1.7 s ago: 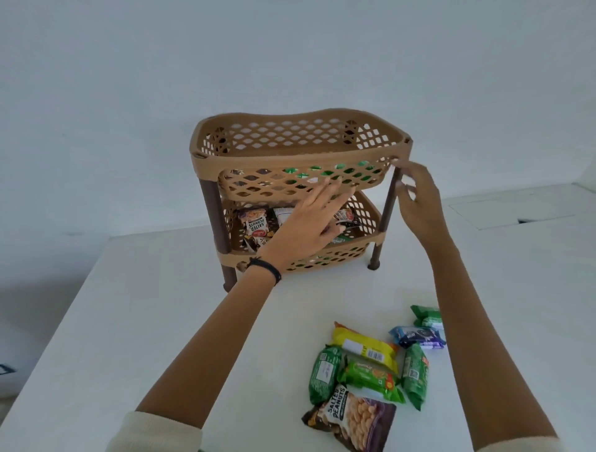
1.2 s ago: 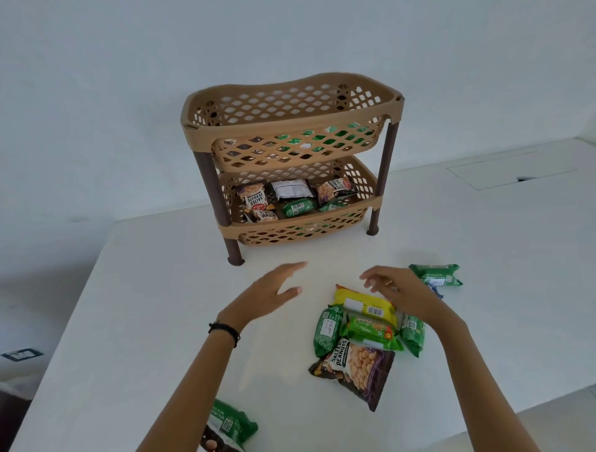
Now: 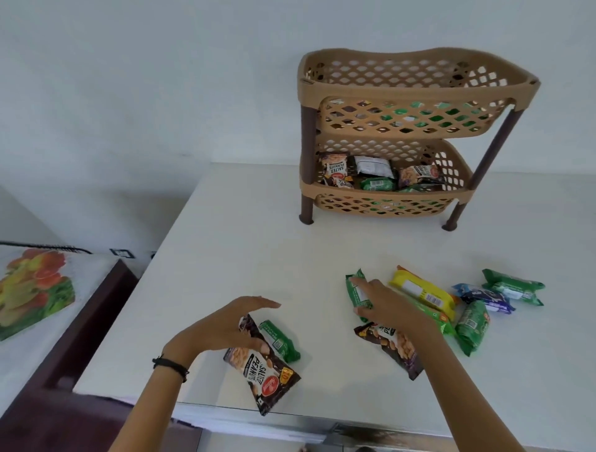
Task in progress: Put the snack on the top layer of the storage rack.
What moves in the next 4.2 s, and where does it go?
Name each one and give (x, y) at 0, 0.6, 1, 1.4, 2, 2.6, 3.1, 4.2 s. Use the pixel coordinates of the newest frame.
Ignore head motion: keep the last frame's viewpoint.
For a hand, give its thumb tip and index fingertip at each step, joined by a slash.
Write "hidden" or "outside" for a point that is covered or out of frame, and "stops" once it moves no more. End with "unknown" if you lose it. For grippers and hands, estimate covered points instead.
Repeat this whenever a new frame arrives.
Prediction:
salted peanuts bag: (262, 369) (258, 351) (259, 329) (280, 265) (330, 127) (365, 25) (347, 70) (336, 78)
dark green biscuit pack: (358, 293) (335, 284) (339, 260) (365, 197) (433, 53) (403, 73) (390, 80) (388, 85)
left hand: (270, 347)/(281, 305) (258, 335)/(266, 327) (260, 304)/(264, 305) (269, 246)/(278, 246) (310, 113)/(316, 107) (356, 12)/(356, 10) (337, 61)/(338, 61) (383, 17)/(394, 15)
right hand: (353, 304)/(349, 273) (337, 295)/(335, 256) (338, 272)/(336, 240) (363, 210)/(364, 179) (426, 73)/(442, 35) (401, 81)/(404, 62) (393, 79)/(395, 71) (417, 28)/(407, 27)

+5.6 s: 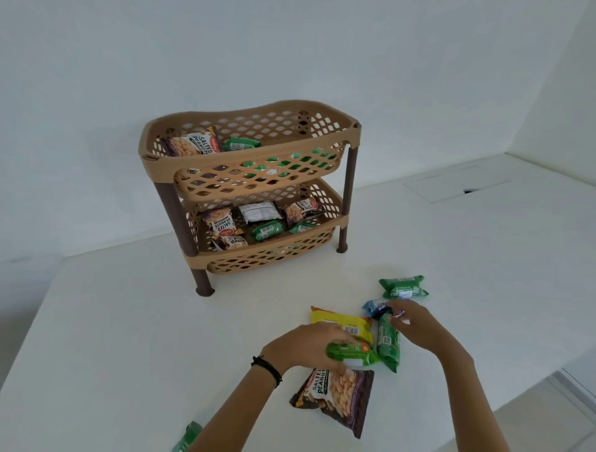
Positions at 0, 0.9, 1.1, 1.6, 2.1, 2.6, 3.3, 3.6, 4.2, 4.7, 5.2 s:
salted peanuts bag: (336, 392) (335, 380) (327, 366) (296, 346) (292, 249) (267, 86) (276, 126) (279, 136) stops
dark green biscuit pack: (388, 340) (385, 331) (384, 321) (368, 281) (338, 152) (311, 100) (312, 120) (312, 128) (306, 130) (309, 135) (309, 135)
left hand: (353, 371)/(359, 341) (333, 394)/(337, 366) (326, 383)/(327, 358) (298, 360)/(293, 337) (294, 265)/(294, 240) (279, 103)/(271, 88) (283, 122)/(266, 120) (281, 133)/(277, 118) (284, 135)/(280, 124) (254, 127)/(257, 125) (270, 207)/(276, 182)
right hand: (389, 318)/(385, 305) (370, 328)/(378, 306) (370, 318)/(378, 299) (357, 278)/(363, 261) (330, 155)/(335, 134) (308, 95)/(315, 91) (303, 123)/(313, 114) (312, 128)/(316, 116) (314, 139)/(307, 141) (340, 68)/(326, 52) (389, 175)/(383, 151)

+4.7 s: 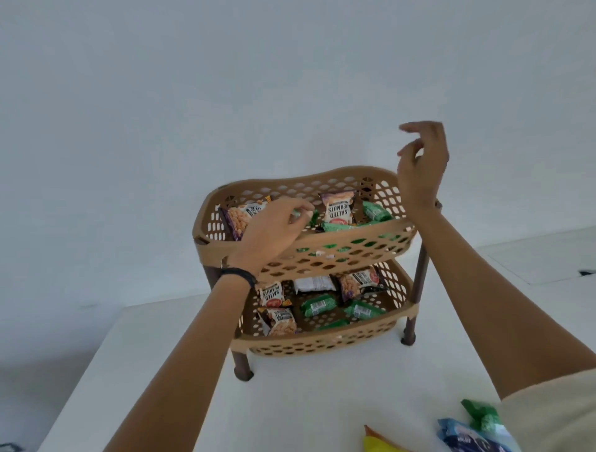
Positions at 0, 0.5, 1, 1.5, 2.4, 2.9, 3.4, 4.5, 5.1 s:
light green biscuit pack: outside outside outside outside (346, 280) (304, 220) (300, 228) stops
blue and purple cookie pack: (468, 438) (468, 438) (468, 438) outside (446, 331) (408, 310) (335, 309) (303, 324) (321, 325)
left hand: (312, 209)/(315, 205) (323, 308)/(333, 278) outside outside (333, 291)/(340, 244) (301, 230)/(299, 208) (303, 213)/(308, 203) (253, 337)/(265, 318) (232, 435)/(246, 417)
right hand: (418, 147)/(400, 129) (487, 281)/(478, 249) (470, 434)/(454, 406) outside/(450, 419) (427, 334)/(422, 297) (395, 321)/(386, 288) (338, 316)/(320, 294) (300, 312)/(295, 310) (321, 380)/(305, 376)

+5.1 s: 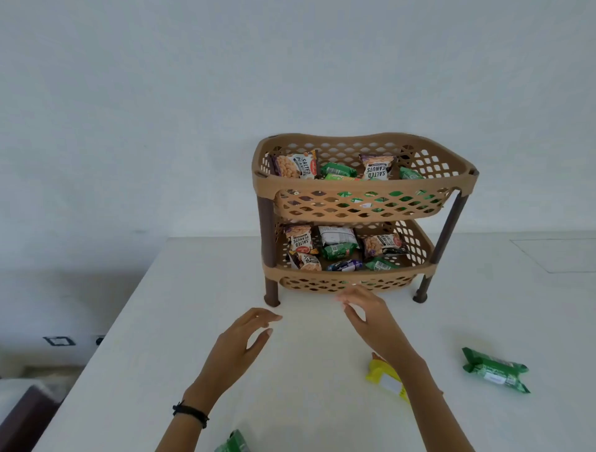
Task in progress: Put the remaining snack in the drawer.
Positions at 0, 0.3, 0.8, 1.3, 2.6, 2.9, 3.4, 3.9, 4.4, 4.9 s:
dark green biscuit pack: (233, 443) (233, 443) (233, 443) (233, 443) (233, 443) (233, 443) (233, 443) (233, 443) (233, 443) outside
left hand: (271, 329)/(283, 319) (236, 407)/(251, 392) outside outside outside outside outside outside outside outside/(257, 425)
right hand: (345, 303)/(332, 298) (329, 351)/(314, 351) (301, 448)/(283, 443) outside outside outside outside outside outside/(455, 423) (409, 425)/(411, 389)

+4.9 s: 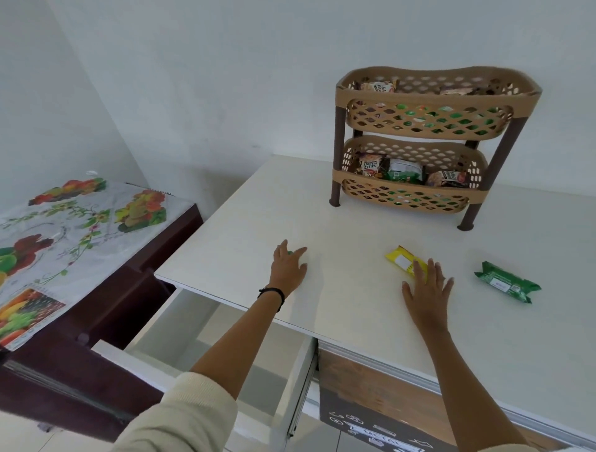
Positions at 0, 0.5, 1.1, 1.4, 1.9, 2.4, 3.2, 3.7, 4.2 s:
dark green biscuit pack: (287, 268) (285, 268) (226, 323) (209, 340) (206, 354) (210, 356) (219, 356) stops
yellow and orange biscuit pack: (408, 261) (407, 267) (402, 282) (346, 292) (258, 321) (251, 367) (251, 371) stops
left hand: (303, 263)/(303, 246) (282, 271)/(285, 254) (228, 327)/(243, 304) (214, 345)/(227, 326) (208, 356)/(221, 342) (215, 359)/(227, 342) (218, 363)/(236, 346) (245, 370)/(261, 356) (316, 317)/(330, 306)
right hand: (407, 289)/(418, 269) (415, 288)/(423, 271) (406, 291)/(409, 286) (356, 296)/(350, 292) (266, 323)/(261, 313) (252, 367)/(260, 366) (267, 363)/(277, 359) (269, 348)/(270, 342) (378, 338)/(375, 325)

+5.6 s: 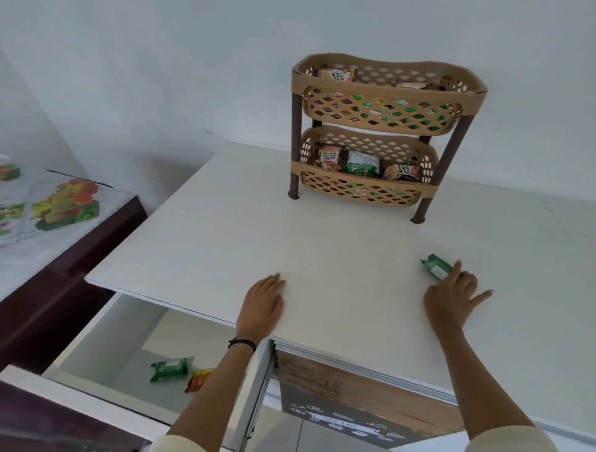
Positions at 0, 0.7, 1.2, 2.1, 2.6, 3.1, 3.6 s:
dark green biscuit pack: (439, 268) (314, 273) (167, 339) (209, 334) hidden hidden hidden
white drawer: (149, 373) (149, 373) (149, 373) (149, 373) (162, 348) (177, 338) (182, 329)
left hand: (278, 295)/(283, 280) (198, 323)/(204, 300) (130, 351)/(123, 327) (138, 340)/(129, 316) (166, 313)/(172, 293) (188, 310)/(189, 284) (185, 325)/(190, 289)
right hand: (442, 296)/(461, 273) (319, 289)/(326, 269) (176, 349)/(173, 323) (197, 360)/(201, 348) (163, 350)/(189, 297) (195, 354)/(195, 312) (208, 346)/(199, 315)

